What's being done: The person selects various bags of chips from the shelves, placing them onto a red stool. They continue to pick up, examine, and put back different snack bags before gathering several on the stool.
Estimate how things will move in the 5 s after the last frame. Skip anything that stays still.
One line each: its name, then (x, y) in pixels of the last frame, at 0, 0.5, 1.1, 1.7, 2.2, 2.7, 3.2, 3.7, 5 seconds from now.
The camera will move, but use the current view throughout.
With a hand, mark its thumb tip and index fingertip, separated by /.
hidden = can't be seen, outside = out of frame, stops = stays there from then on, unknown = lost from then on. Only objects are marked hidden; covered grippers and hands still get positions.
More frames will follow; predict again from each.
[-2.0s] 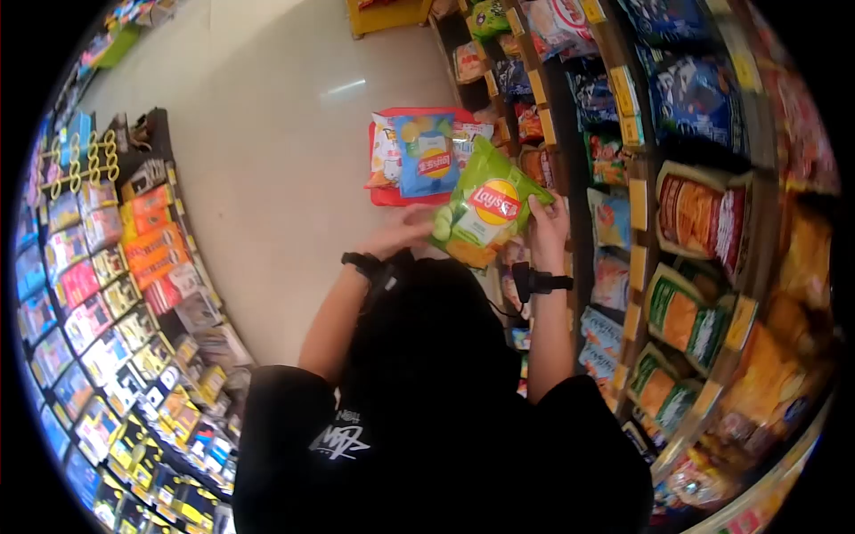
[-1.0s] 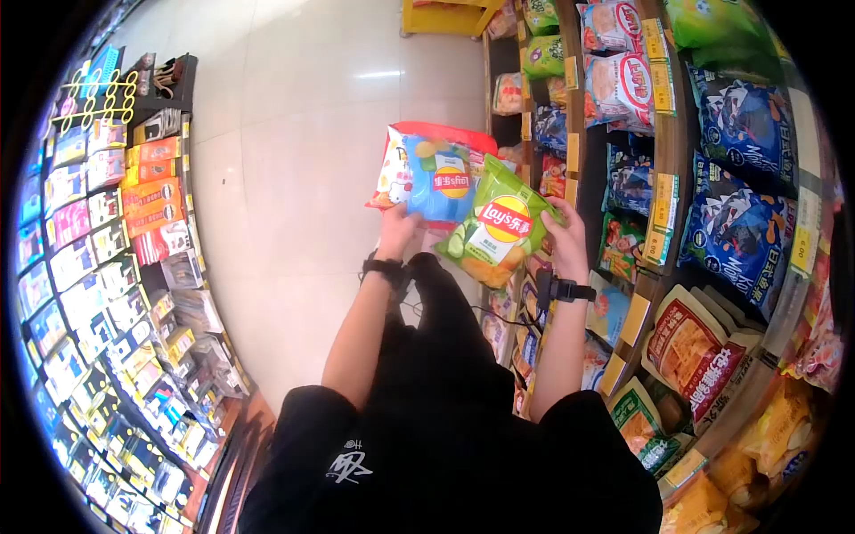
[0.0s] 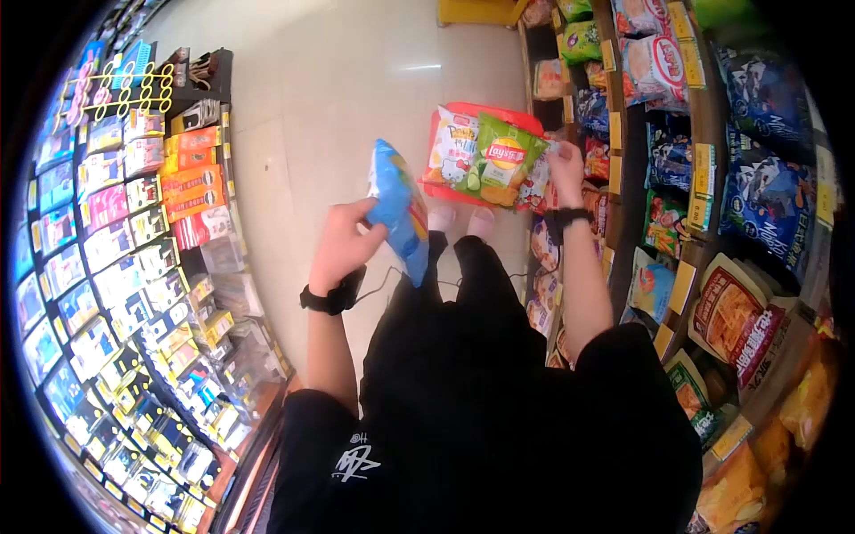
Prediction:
blue Lay's chip bag: (398, 211) (406, 277) (569, 430) (522, 533) outside outside outside stops
left hand: (377, 222)/(383, 214) (387, 265)/(394, 238) (521, 416)/(555, 397) (519, 521)/(538, 515) outside outside outside outside (329, 402)/(337, 389)
right hand: (542, 151)/(553, 139) (424, 277)/(432, 256) (577, 499)/(581, 492) outside outside outside outside outside (508, 447)/(523, 432)

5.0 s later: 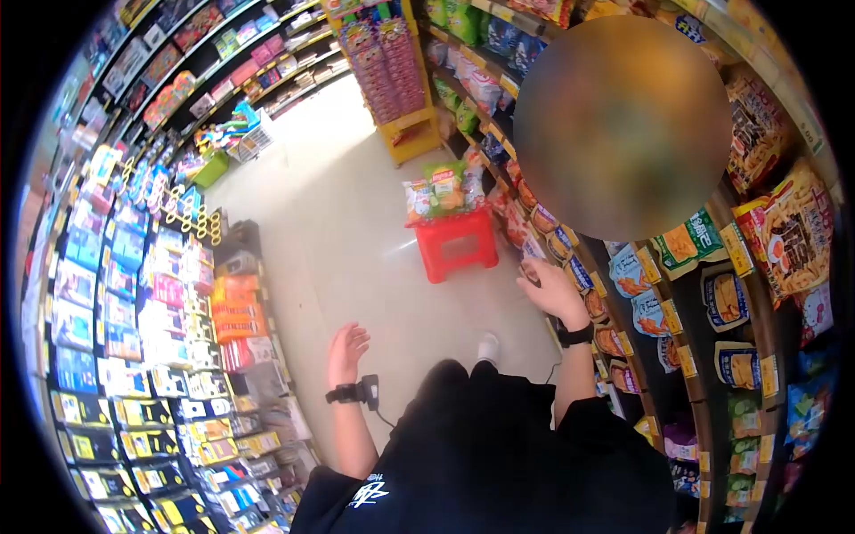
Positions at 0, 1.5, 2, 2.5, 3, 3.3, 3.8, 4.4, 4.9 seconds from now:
green Lay's chip bag: (446, 188) (445, 188) (456, 187) (523, 312) (543, 409) (583, 451) (636, 508) (703, 504) (723, 467)
left hand: (349, 325)/(358, 323) (433, 216)/(434, 219) (435, 221)/(440, 220) (512, 266)/(522, 264) (533, 342)/(539, 338) (575, 385)/(579, 378) (623, 452)/(624, 447) (669, 481)/(669, 475) (718, 452)/(715, 447)
right hand: (522, 278)/(526, 262) (463, 171)/(467, 172) (476, 203)/(483, 201) (532, 368)/(540, 365) (546, 469)/(549, 465) (579, 504)/(579, 500) outside (721, 521)/(721, 516) (752, 484)/(756, 475)

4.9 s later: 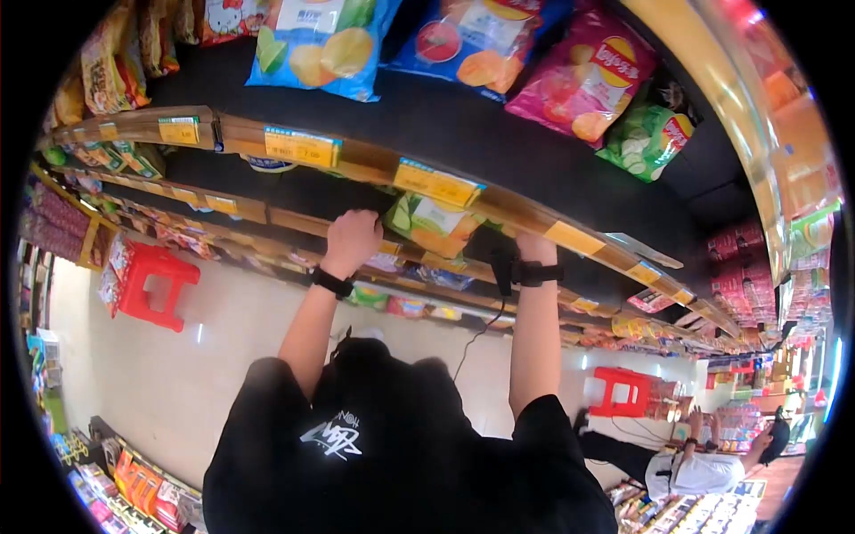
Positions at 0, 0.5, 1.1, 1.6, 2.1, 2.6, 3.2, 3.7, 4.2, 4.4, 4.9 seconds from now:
white Hello Kitty snack bag: (121, 256) (121, 256) (121, 256) (121, 256) (121, 256) (121, 256) (121, 256) (122, 255) (118, 247) (116, 251) (112, 294)
left hand: (379, 219)/(371, 219) (365, 311)/(363, 302) (272, 440)/(275, 437) (302, 478)/(306, 475) (233, 452)/(237, 449) (148, 376)/(153, 374) (123, 282)/(127, 280) (121, 275)/(126, 272) (126, 269)/(126, 270) (124, 271)/(124, 270) (105, 300)/(111, 291)
right hand: (529, 191)/(525, 179) (493, 204)/(504, 189) (262, 397)/(257, 391) (227, 322)/(229, 321) (162, 303)/(164, 301) (131, 250)/(133, 253) (115, 236)/(118, 236) (114, 233)/(116, 235) (100, 228)/(103, 232) (95, 235)/(97, 236) (93, 294)/(95, 304)

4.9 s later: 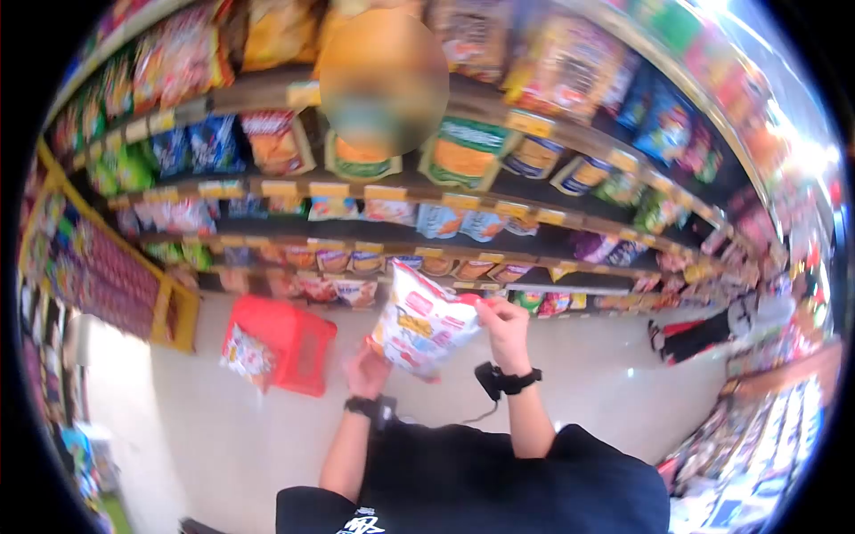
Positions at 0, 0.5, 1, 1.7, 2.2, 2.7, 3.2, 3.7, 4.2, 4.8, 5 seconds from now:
white Hello Kitty snack bag: (422, 322) (533, 319) (631, 183) (608, 92) (632, 103) (620, 95) stops
left hand: (365, 345)/(371, 332) (471, 359)/(473, 342) (587, 219)/(580, 203) (625, 151)/(616, 136) (475, 310)/(465, 308) (443, 494)/(442, 492) (419, 499)/(419, 496) (332, 507)/(336, 504) (242, 391)/(244, 395) (250, 374)/(254, 372) (247, 378)/(254, 370)
right hand: (475, 305)/(477, 318) (576, 324)/(597, 291) (668, 184)/(677, 165) (645, 82)/(648, 70) (651, 127)/(668, 114) (513, 365)/(494, 358) (423, 409)/(404, 404) (310, 316)/(301, 309) (250, 333)/(246, 314) (236, 348)/(245, 350) (235, 339)/(243, 343)

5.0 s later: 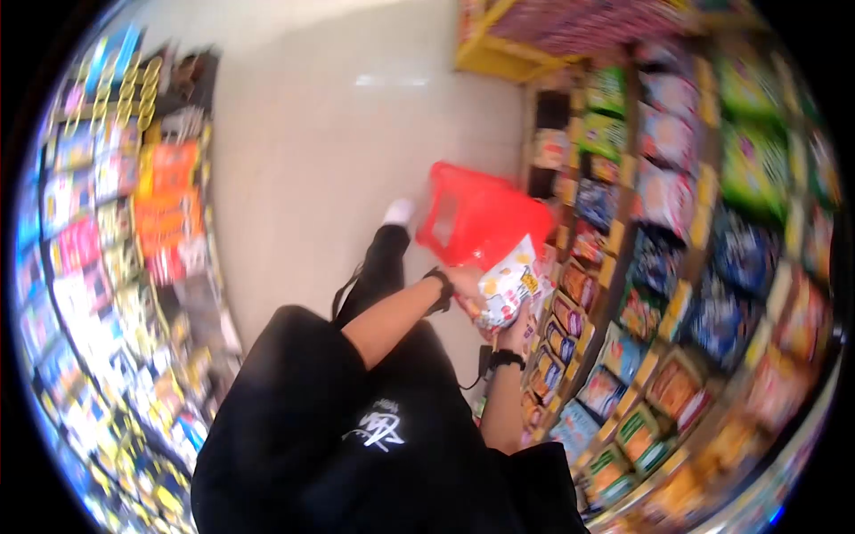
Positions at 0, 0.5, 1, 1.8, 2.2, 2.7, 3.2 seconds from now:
white Hello Kitty snack bag: (510, 284) (490, 422) (475, 498) outside outside outside outside
left hand: (481, 306)/(485, 295) (466, 427)/(479, 418) (469, 499)/(482, 491) (548, 491)/(547, 490) (559, 503)/(559, 502) outside outside
right hand: (527, 296)/(516, 285) (486, 439)/(493, 429) (467, 503)/(469, 499) outside outside outside outside

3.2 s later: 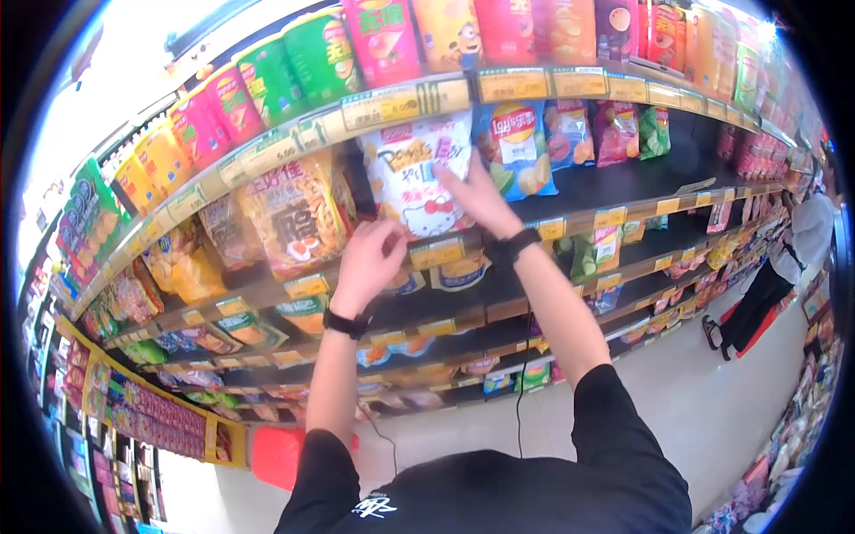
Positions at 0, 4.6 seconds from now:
right hand: (437, 165)/(451, 149) (570, 190)/(571, 181)

